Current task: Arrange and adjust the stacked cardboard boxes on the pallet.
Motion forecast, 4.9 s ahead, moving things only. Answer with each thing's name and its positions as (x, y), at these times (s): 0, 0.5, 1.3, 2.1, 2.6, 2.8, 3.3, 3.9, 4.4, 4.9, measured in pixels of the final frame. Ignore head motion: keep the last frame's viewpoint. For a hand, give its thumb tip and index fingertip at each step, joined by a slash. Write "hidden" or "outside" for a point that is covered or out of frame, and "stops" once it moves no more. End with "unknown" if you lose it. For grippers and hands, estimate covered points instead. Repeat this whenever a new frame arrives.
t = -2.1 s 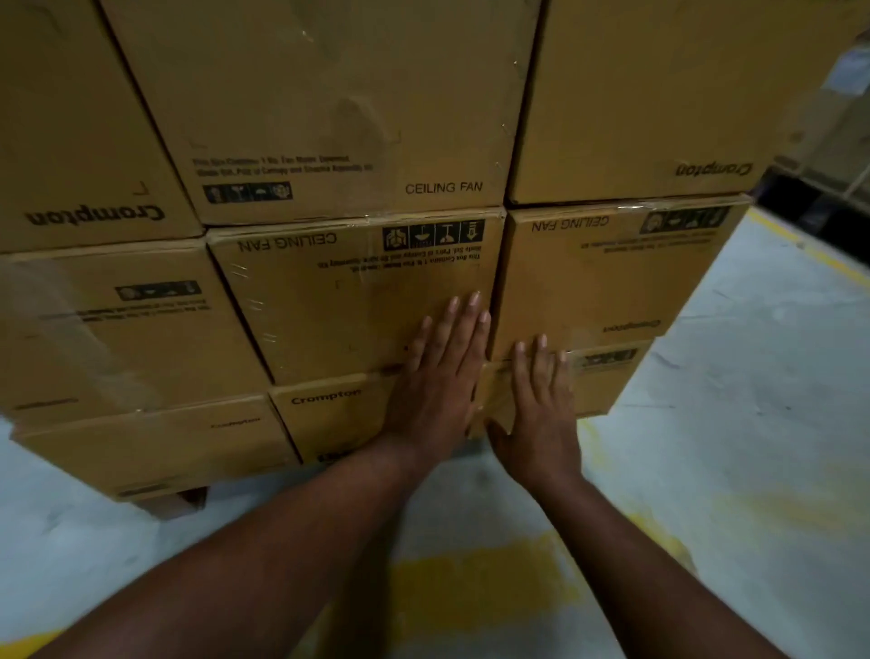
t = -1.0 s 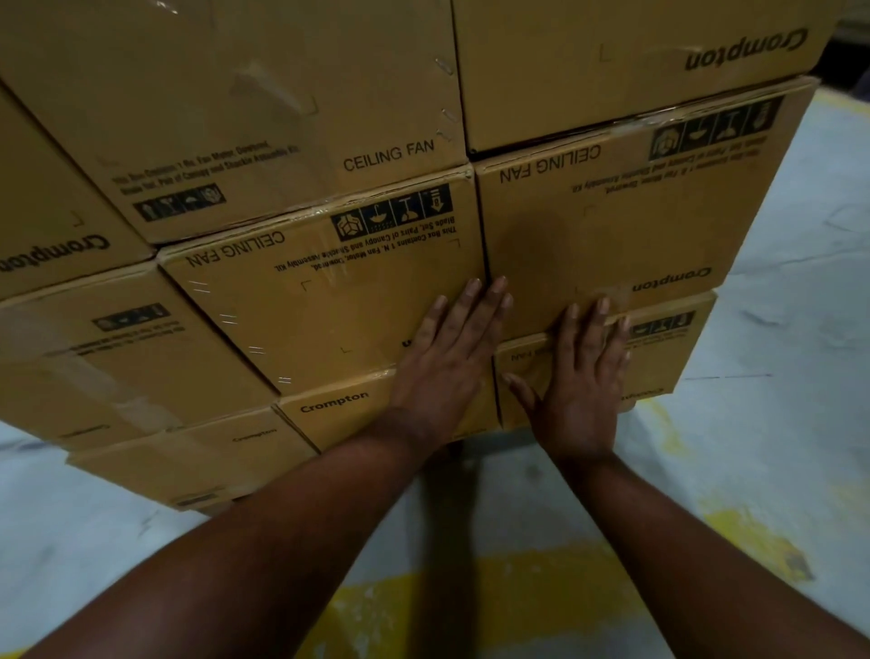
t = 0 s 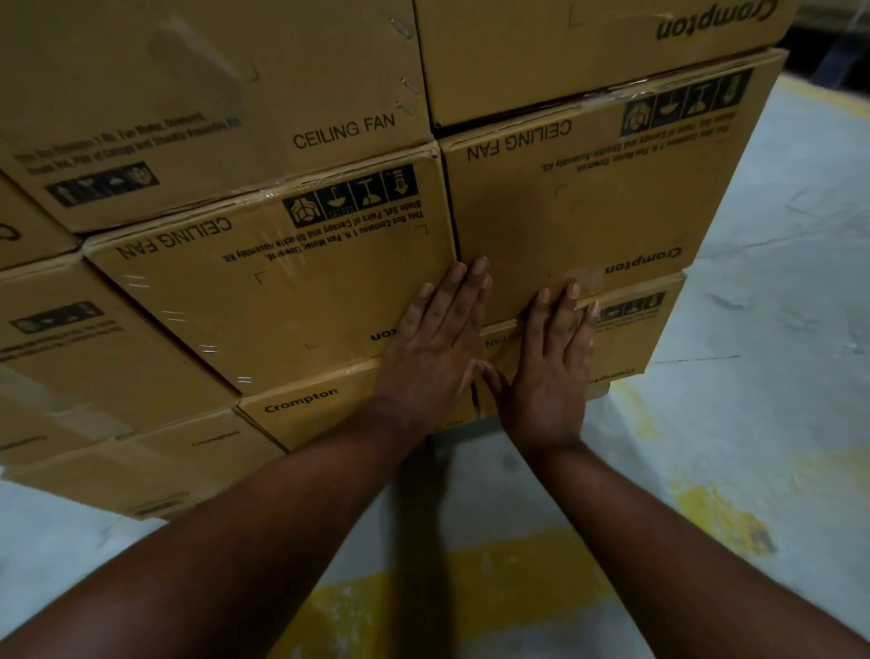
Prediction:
Crompton ceiling fan cardboard box: (598, 190) (563, 253) stops
left hand: (476, 353)/(474, 274) (413, 358)/(426, 247) unknown
right hand: (479, 356)/(552, 295) (525, 352)/(534, 288) unknown

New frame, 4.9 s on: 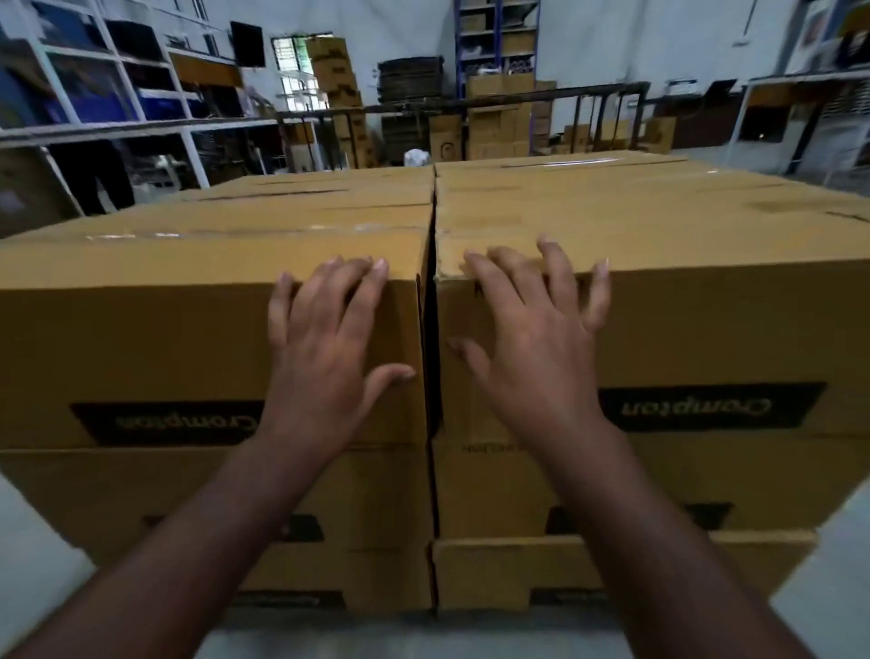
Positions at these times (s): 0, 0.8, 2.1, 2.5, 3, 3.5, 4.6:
Crompton ceiling fan cardboard box: (292, 577) (292, 577) (292, 577) (292, 577) (292, 577) (272, 555) (288, 556)
left hand: (407, 370)/(369, 259) (399, 559)/(382, 468) (393, 545)/(382, 467) (395, 540)/(382, 465) (378, 585)/(358, 509) (375, 561)/(281, 574) (338, 562)/(262, 566)
right hand: (455, 337)/(476, 252) (468, 536)/(502, 457) (423, 544)/(483, 465) (423, 538)/(477, 464) (479, 588)/(480, 518) (391, 601)/(418, 593) (389, 571)/(395, 561)

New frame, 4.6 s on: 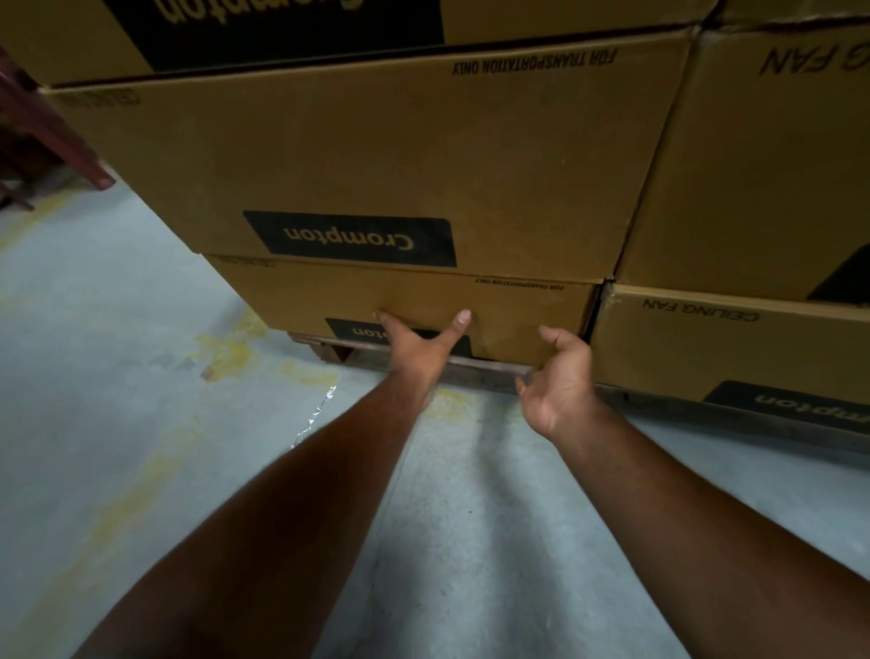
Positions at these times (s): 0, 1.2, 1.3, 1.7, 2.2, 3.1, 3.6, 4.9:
Crompton cardboard box with torn edge: (748, 360) (748, 360) (748, 360) (748, 360) (767, 359) (858, 365) outside outside
left hand: (468, 311)/(382, 305) (807, 463)/(814, 402) (858, 473)/(849, 397) outside outside/(863, 393) (854, 310)/(658, 274) (851, 307)/(654, 273) unknown
right hand: (530, 331)/(534, 326) outside outside outside outside outside outside unknown

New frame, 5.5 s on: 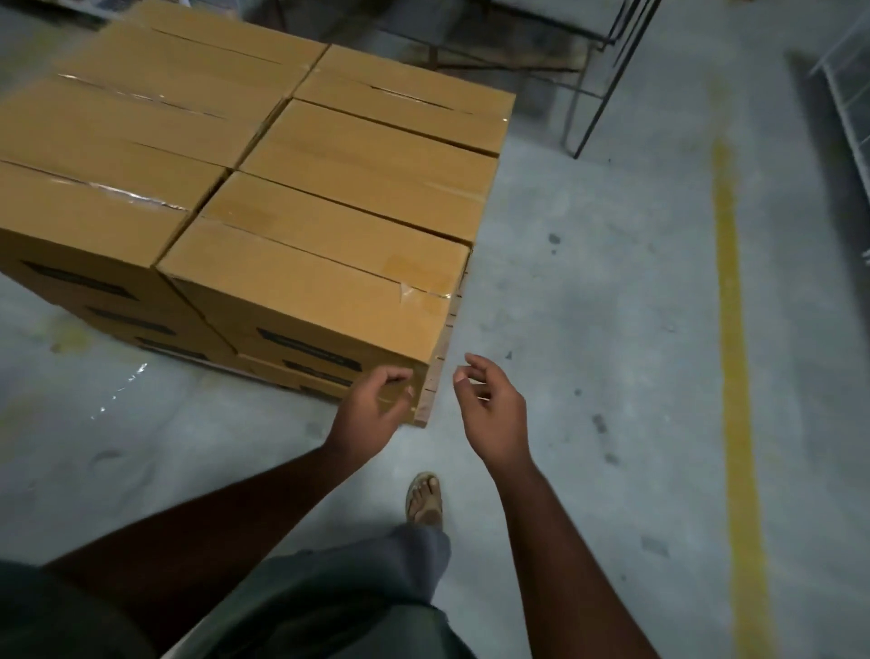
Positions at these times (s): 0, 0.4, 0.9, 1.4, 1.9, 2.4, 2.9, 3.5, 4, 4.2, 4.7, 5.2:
left hand: (406, 394)/(406, 374) (499, 311)/(496, 296) (566, 283)/(552, 273) (566, 272)/(554, 264) (507, 237)/(475, 237) (476, 259)/(452, 251) (468, 253)/(451, 247) (466, 255)/(452, 244) (446, 352)/(437, 341) (438, 356)/(433, 342) (447, 340)/(435, 344) (447, 330)/(434, 346)
right hand: (460, 373)/(462, 356) (552, 298)/(546, 286) (614, 229)/(597, 225) (607, 200)/(593, 198) (530, 200)/(510, 190) (481, 232)/(469, 213) (473, 232)/(466, 215) (469, 232)/(465, 209) (449, 310)/(455, 268) (447, 311)/(452, 276) (448, 320)/(446, 287) (443, 315)/(446, 291)

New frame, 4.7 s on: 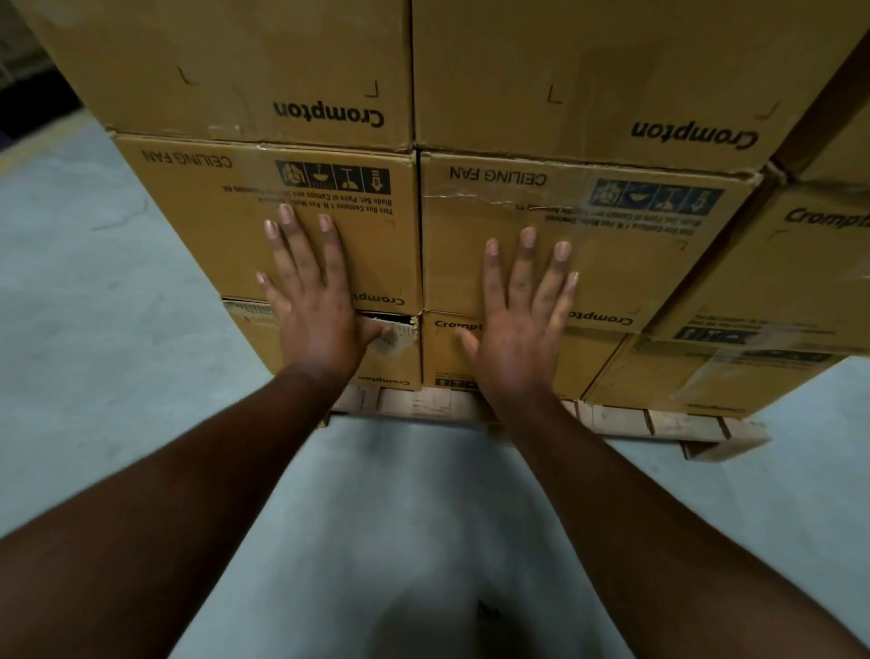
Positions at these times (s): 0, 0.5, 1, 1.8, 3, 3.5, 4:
left hand: (395, 326)/(311, 217) (423, 324)/(317, 231) (475, 381)/(472, 285) (625, 333)/(694, 277) outside outside outside
right hand: (456, 329)/(504, 241) (474, 328)/(504, 261) (529, 375)/(559, 317) (631, 368)/(686, 298) (746, 182)/outside (750, 180)/outside (738, 195)/outside

